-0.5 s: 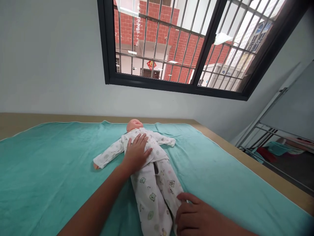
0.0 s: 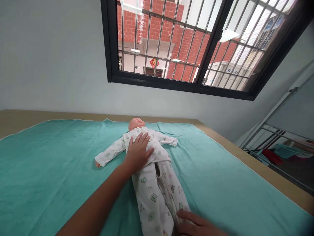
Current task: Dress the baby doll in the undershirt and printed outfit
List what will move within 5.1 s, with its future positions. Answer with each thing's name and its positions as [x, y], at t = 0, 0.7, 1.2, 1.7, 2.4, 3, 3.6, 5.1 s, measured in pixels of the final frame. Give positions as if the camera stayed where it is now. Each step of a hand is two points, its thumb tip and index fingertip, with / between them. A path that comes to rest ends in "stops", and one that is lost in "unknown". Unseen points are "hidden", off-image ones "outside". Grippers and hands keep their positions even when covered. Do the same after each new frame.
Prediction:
white printed baby top: [151, 144] [144, 145] [145, 145] [144, 146] [143, 146] [144, 146] stops
white printed baby pants: [157, 188] [156, 181] stops
left hand: [152, 148]/[151, 137] [118, 141]/[114, 141] [104, 156]/[100, 155] [103, 145]/[101, 145] [89, 151]/[86, 150] [98, 150]/[93, 144] [98, 151]/[95, 142] [121, 145]/[122, 143]

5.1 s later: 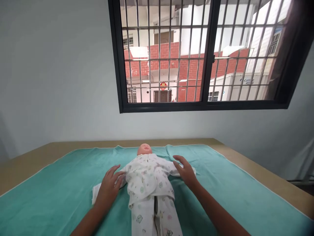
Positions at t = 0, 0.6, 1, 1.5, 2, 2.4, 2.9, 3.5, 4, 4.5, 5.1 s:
left hand: [123, 174]/[125, 172] [142, 153]/[143, 155] [144, 150]/[145, 150] [144, 153]/[145, 155] [145, 152]/[146, 151] [144, 152]/[145, 150] [145, 152]/[146, 151] [146, 153]/[144, 151] [146, 150]/[144, 150] [145, 153]/[143, 149] [144, 153]/[144, 150]
right hand: [173, 161]/[171, 156] [150, 155]/[151, 159] [147, 148]/[148, 152] [145, 151]/[148, 154] [146, 150]/[146, 152] [146, 150]/[147, 152] [147, 152]/[148, 153] [144, 155]/[145, 153] stops

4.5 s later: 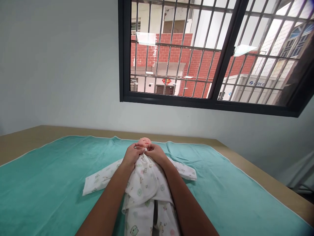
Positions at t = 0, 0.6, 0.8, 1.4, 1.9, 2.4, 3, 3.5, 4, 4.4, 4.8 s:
left hand: [146, 149]/[144, 146] [146, 150]/[145, 147] [148, 150]/[146, 149] [146, 152]/[144, 147] [146, 151]/[147, 147] [146, 151]/[147, 152] [142, 149]/[145, 148] [146, 149]/[147, 148] [146, 151]/[147, 147] [146, 158]/[143, 159] [144, 160]/[143, 160]
right hand: [145, 152]/[144, 152] [145, 150]/[146, 152] [146, 150]/[146, 152] [146, 152]/[145, 151] [145, 152]/[147, 152] [147, 150]/[147, 151] [148, 150]/[145, 151] [151, 155]/[147, 158] [153, 157]/[158, 160] [149, 162]/[151, 159] [153, 159]/[152, 158]

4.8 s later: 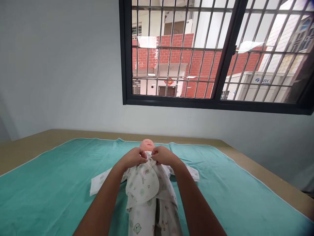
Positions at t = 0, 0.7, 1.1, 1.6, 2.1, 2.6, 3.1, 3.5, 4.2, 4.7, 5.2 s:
left hand: [146, 161]/[145, 161] [150, 158]/[148, 157] [152, 154]/[150, 154] [151, 154]/[150, 154] [151, 155]/[150, 155] [154, 154]/[151, 155] [150, 155]/[149, 153] [151, 157]/[148, 157] [153, 171]/[148, 172] [151, 173]/[150, 176] [154, 163]/[150, 166]
right hand: [154, 160]/[153, 159] [155, 153]/[155, 155] [154, 154]/[153, 156] [153, 154]/[153, 156] [151, 156]/[152, 157] [151, 160]/[152, 159] [152, 154]/[153, 158] [151, 154]/[156, 161] [154, 167]/[156, 172] [154, 169]/[156, 172] [156, 165]/[158, 169]

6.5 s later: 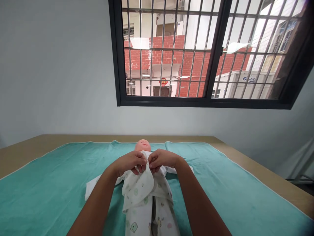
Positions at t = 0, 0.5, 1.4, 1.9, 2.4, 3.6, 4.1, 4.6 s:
left hand: [148, 164]/[144, 167] [148, 163]/[143, 162] [146, 167]/[145, 167] [144, 168]/[146, 164] [142, 169]/[147, 163] stops
right hand: [151, 169]/[148, 169] [150, 168]/[148, 165] [148, 172]/[150, 169] [148, 172]/[151, 169] [145, 173]/[150, 169] [148, 171]/[149, 169] stops

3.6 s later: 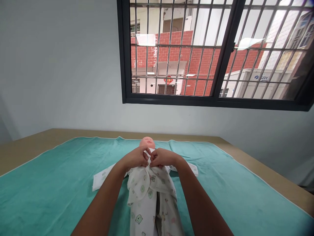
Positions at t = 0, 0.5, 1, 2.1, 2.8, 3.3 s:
white printed baby top: [151, 177] [150, 176] [150, 176] [150, 176] [148, 169] [151, 173]
left hand: [146, 166]/[151, 158] [146, 164]/[149, 157] [145, 165]/[148, 158] [147, 165]/[146, 160] [146, 185]/[149, 186] [135, 206]/[142, 194]
right hand: [152, 167]/[154, 165] [152, 166]/[154, 164] [152, 167]/[153, 164] [151, 167]/[153, 163] [155, 181]/[156, 182] [174, 206]/[172, 198]

